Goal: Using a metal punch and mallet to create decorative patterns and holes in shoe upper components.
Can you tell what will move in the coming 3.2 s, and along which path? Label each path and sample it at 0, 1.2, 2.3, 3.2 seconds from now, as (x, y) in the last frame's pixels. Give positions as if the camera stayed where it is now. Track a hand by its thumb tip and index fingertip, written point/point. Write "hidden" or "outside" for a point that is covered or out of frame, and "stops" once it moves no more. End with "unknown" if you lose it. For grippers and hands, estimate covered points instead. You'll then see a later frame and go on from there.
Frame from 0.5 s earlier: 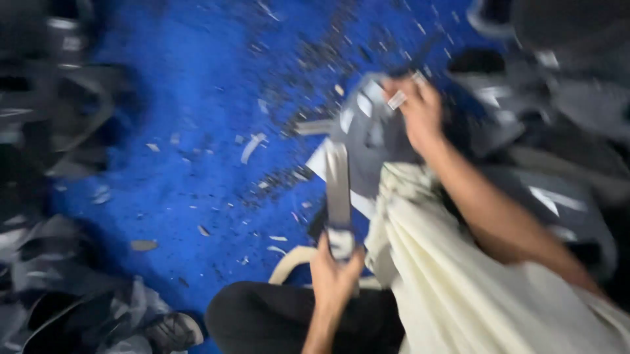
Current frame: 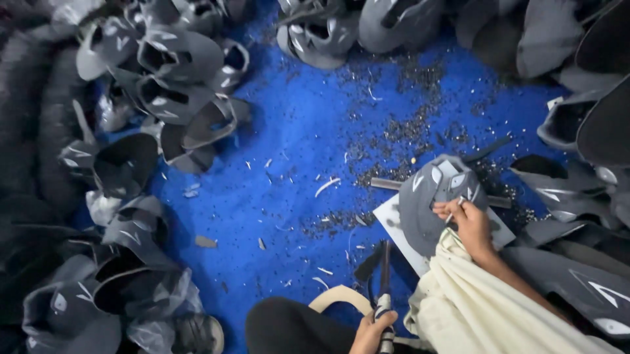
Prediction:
metal bar mallet with taped handle: (385, 295) (372, 290) (387, 310) (364, 276)
small metal punch: (454, 210) hidden (466, 194) (419, 188)
left hand: (393, 312)/(392, 311) (379, 293)/(383, 306) (398, 320)/(395, 317) (402, 286)/(368, 256)
right hand: (453, 202)/(446, 210) (435, 219)/(429, 230) (461, 188)/(452, 189) (416, 191)/(411, 186)

